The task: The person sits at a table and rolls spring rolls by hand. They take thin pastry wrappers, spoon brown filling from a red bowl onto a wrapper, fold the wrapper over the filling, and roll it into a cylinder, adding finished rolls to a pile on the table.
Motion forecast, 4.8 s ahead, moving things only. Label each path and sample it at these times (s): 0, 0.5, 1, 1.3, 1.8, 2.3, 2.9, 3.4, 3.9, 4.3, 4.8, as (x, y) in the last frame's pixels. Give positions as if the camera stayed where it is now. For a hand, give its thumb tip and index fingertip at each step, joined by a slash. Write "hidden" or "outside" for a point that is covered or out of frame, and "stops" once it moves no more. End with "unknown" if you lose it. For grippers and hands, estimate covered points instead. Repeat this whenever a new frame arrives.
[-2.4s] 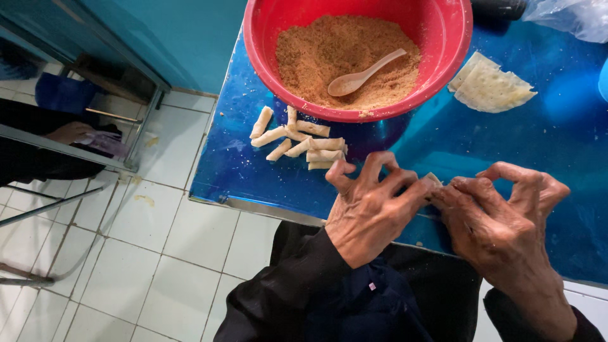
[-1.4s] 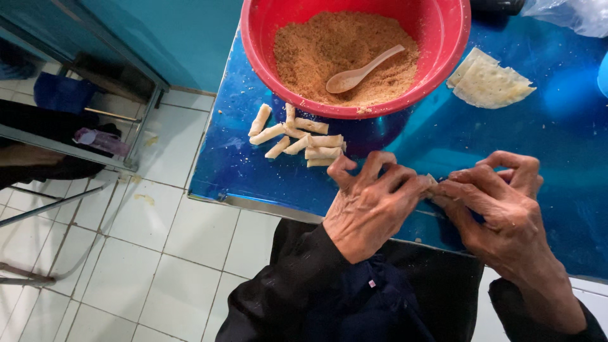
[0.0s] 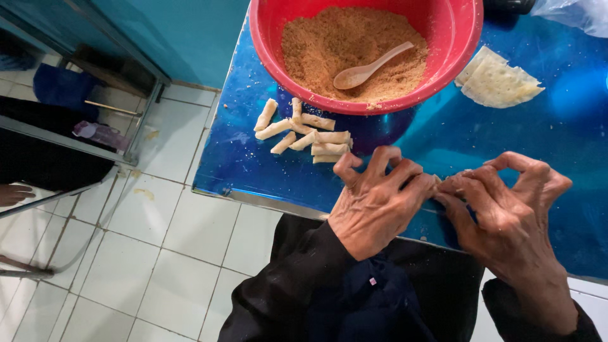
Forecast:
right hand: (442, 199)/(451, 188) (442, 201)/(445, 185) outside outside outside outside outside outside outside (481, 209)/(480, 186) (441, 213)/(439, 187)

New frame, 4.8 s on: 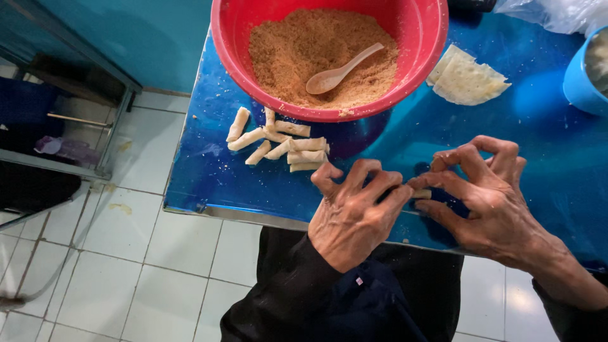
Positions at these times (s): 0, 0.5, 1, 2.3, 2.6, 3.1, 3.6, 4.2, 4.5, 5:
small rolled spring roll: (419, 193) (419, 193) (414, 188) (423, 168) (391, 178) (267, 133) stops
thin pastry wrapper: (469, 80) (469, 80) (469, 80) (469, 80) (469, 80) (469, 80) (458, 70) (460, 72) (466, 68) (514, 28)
left hand: (396, 205)/(406, 191) (397, 204)/(407, 193) (396, 201)/(406, 189) (394, 198)/(411, 171) (379, 181)/(385, 174) (275, 145)/(265, 121) (434, 152)/(457, 93) (434, 113)/(461, 40) (441, 121)/(450, 86) (446, 120)/(452, 79)
right hand: (421, 212)/(417, 187) (420, 209)/(422, 189) (422, 198)/(428, 186) (426, 186)/(425, 169) (440, 166)/(440, 145) (454, 139)/(462, 124) (473, 88)/(478, 81) (468, 79)/(475, 77) (495, 70)/(493, 72) (546, 28)/(542, 22)

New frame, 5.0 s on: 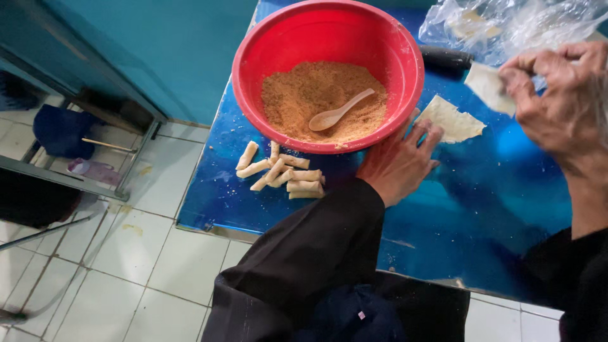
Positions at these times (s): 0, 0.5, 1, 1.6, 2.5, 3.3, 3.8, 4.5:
translucent plastic spoon: (338, 113) (338, 113) (338, 113) (351, 113) (334, 93) (401, 103) (399, 106) (433, 237)
thin pastry wrapper: (490, 87) (402, 223) (392, 236) stops
left hand: (435, 163)/(439, 127) (377, 235)/(388, 225) (383, 246)/(374, 238) (378, 248)/(381, 232) (375, 247)/(380, 230) (375, 238)/(367, 222) (370, 236)/(361, 217) (366, 242)/(365, 224)
right hand: (518, 89)/(515, 84) (418, 255)/(413, 240) (429, 122)/(428, 115) (368, 116)/(374, 102) (355, 76)/(355, 79) (427, 93)/(427, 87) (429, 98)/(421, 92) (459, 251)/(456, 238)

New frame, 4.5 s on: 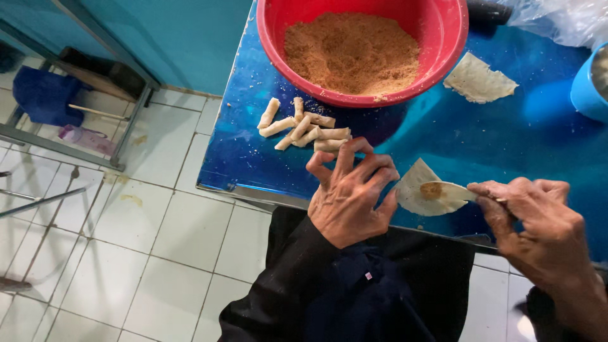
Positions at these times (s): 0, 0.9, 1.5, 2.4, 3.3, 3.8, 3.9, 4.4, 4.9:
translucent plastic spoon: (456, 193) (452, 193) (459, 197) (359, 79) stops
left hand: (393, 197)/(393, 179) (392, 196)/(392, 184) (394, 197)/(392, 185) (390, 203)/(389, 182) (409, 200)/(411, 191) (400, 205)/(415, 195) (397, 209)/(412, 200) (408, 204)/(411, 197) (412, 199)/(415, 187)
right hand: (481, 206)/(479, 193) (486, 215)/(482, 205) (493, 218)/(495, 212) (452, 178)/(452, 168) (447, 210)/(452, 196) (436, 217)/(441, 196) (436, 218)/(438, 198) (428, 219)/(434, 202) (434, 213)/(433, 193)

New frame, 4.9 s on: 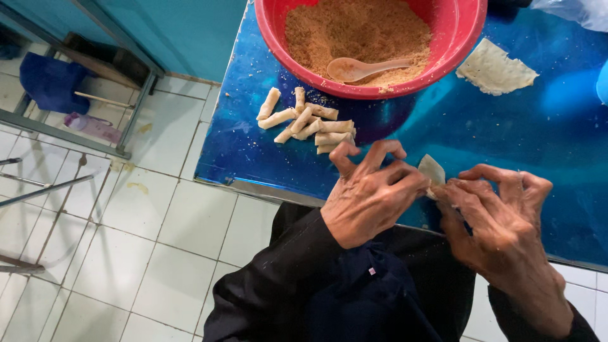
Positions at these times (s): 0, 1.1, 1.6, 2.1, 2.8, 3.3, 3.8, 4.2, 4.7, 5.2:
thin pastry wrapper: (431, 177) (429, 172) (430, 169) (434, 169) (428, 140) (315, 111) (328, 107) stops
thin ragged pastry wrapper: (495, 69) (495, 69) (495, 69) (495, 69) (495, 69) (495, 69) (499, 65) (506, 55) (451, 161) (443, 174)
left hand: (418, 194)/(421, 183) (418, 189)/(428, 171) (416, 180)/(423, 169) (415, 175)/(427, 165) (284, 125)/(263, 88) (281, 136)/(279, 95) (294, 141)/(294, 98) (294, 137)/(290, 101) (419, 201)/(433, 180) (421, 198)/(420, 187)
right hand: (441, 209)/(440, 189) (439, 193)/(437, 179) (440, 191)/(444, 172) (445, 177)/(449, 172) (432, 149)/(435, 121) (325, 121)/(327, 117) (510, 86)/(518, 77) (527, 65)/(529, 70) (458, 190)/(465, 181) (431, 44)/(438, 30)

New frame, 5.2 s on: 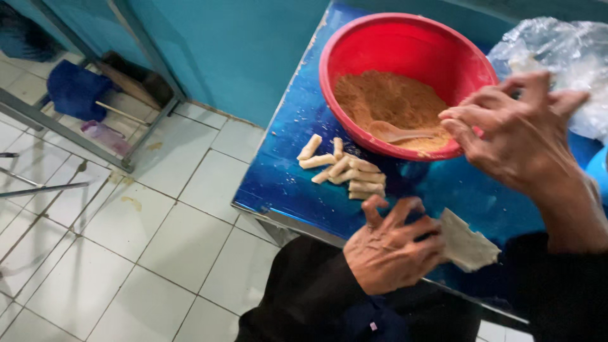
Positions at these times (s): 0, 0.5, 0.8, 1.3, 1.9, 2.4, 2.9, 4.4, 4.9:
translucent plastic spoon: (401, 134) (412, 119) (412, 123) (456, 120) (494, 249) (440, 120) (449, 123) (510, 202) (489, 251)
left hand: (438, 262)/(437, 252) (440, 262)/(440, 245) (443, 264)/(442, 245) (438, 258)/(436, 242) (427, 265)/(427, 236) (428, 261)/(429, 241) (425, 256)/(429, 243) (422, 260)/(423, 243) (420, 260)/(422, 244)
right hand: (452, 130)/(458, 119) (434, 127)/(440, 116) (442, 115)/(438, 115) (508, 119)/(491, 118) (533, 252)/(525, 245) (466, 116)/(466, 113) (496, 117)/(488, 120) (554, 202)/(537, 204) (526, 266)/(517, 254)

